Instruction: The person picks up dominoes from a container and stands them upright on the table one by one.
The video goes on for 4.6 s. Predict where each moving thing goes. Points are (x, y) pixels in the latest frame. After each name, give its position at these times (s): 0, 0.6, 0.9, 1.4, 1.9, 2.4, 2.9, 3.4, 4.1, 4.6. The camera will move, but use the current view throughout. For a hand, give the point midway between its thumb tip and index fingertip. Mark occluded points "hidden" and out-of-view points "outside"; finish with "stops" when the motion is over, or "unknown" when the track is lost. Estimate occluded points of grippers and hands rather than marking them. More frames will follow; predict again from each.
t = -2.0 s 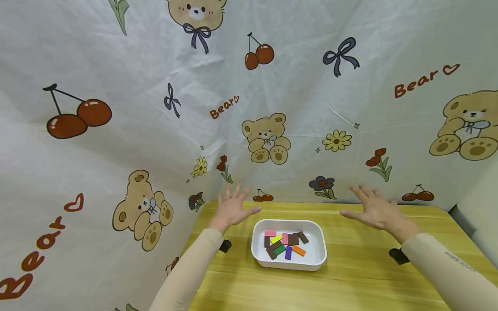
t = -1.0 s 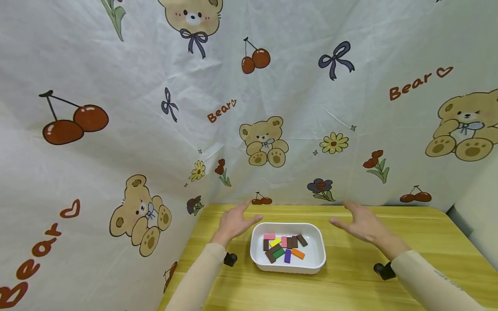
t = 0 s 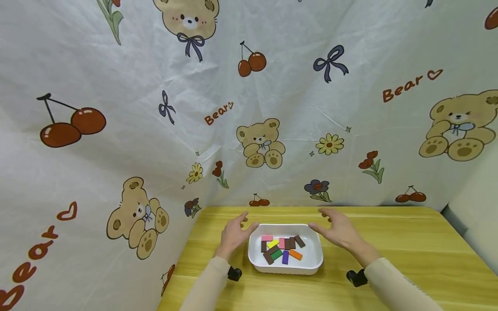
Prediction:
left hand: (256, 218) (257, 223) (257, 224) (256, 228) stops
right hand: (318, 218) (308, 224) (304, 228) (296, 234) (291, 244) (293, 248) (296, 253) (295, 257) (297, 256) (297, 253)

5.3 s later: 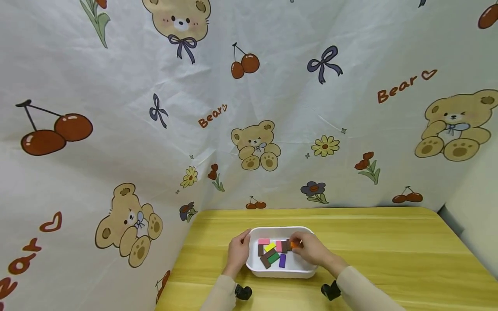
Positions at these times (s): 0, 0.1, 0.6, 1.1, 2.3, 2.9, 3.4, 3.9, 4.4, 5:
orange domino: (294, 244) (296, 242) (307, 234) (313, 230) (323, 241) stops
right hand: (295, 249) (297, 248) (309, 237) (316, 232) (327, 245) (327, 244) (327, 244) (327, 244) (329, 238) (317, 235)

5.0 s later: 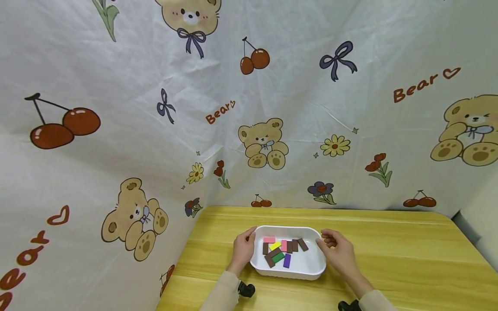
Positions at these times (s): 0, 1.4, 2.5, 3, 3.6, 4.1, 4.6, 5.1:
right hand: (323, 237) (300, 237) (302, 249) (299, 252) (299, 251) (301, 251) (304, 251) (310, 252)

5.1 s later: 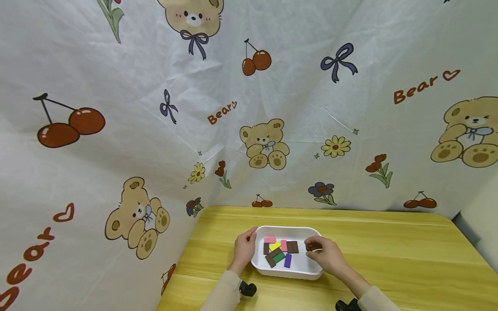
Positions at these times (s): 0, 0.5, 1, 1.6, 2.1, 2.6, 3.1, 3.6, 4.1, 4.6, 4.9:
brown domino: (309, 247) (314, 247) (323, 248) (335, 250) (339, 250) (336, 245) stops
right hand: (310, 251) (315, 250) (325, 249) (337, 252) (341, 252) (340, 247) (338, 246) (338, 246) (340, 243) (335, 241) (328, 243)

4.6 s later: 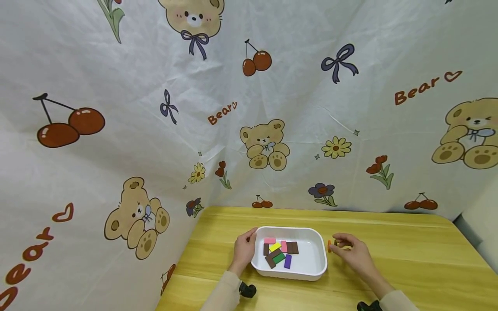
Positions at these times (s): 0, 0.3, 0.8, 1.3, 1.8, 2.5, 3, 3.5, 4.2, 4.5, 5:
right hand: (335, 243) (328, 245) (317, 243) (304, 242) (298, 241) (297, 245) (298, 245) (298, 248) (299, 252) stops

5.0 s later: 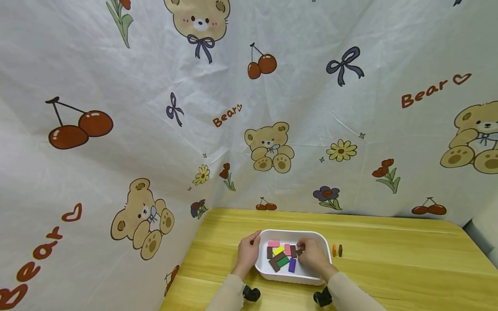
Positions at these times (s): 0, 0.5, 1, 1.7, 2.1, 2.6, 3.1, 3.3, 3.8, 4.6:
brown domino: (300, 252) (298, 254) (299, 254) (298, 252) (299, 250) (302, 250) (307, 247) (311, 247) (321, 247) (337, 251)
right hand: (304, 255) (303, 258) (302, 259) (301, 257) (301, 253) (304, 253) (310, 252) (313, 250) (322, 250) (339, 253)

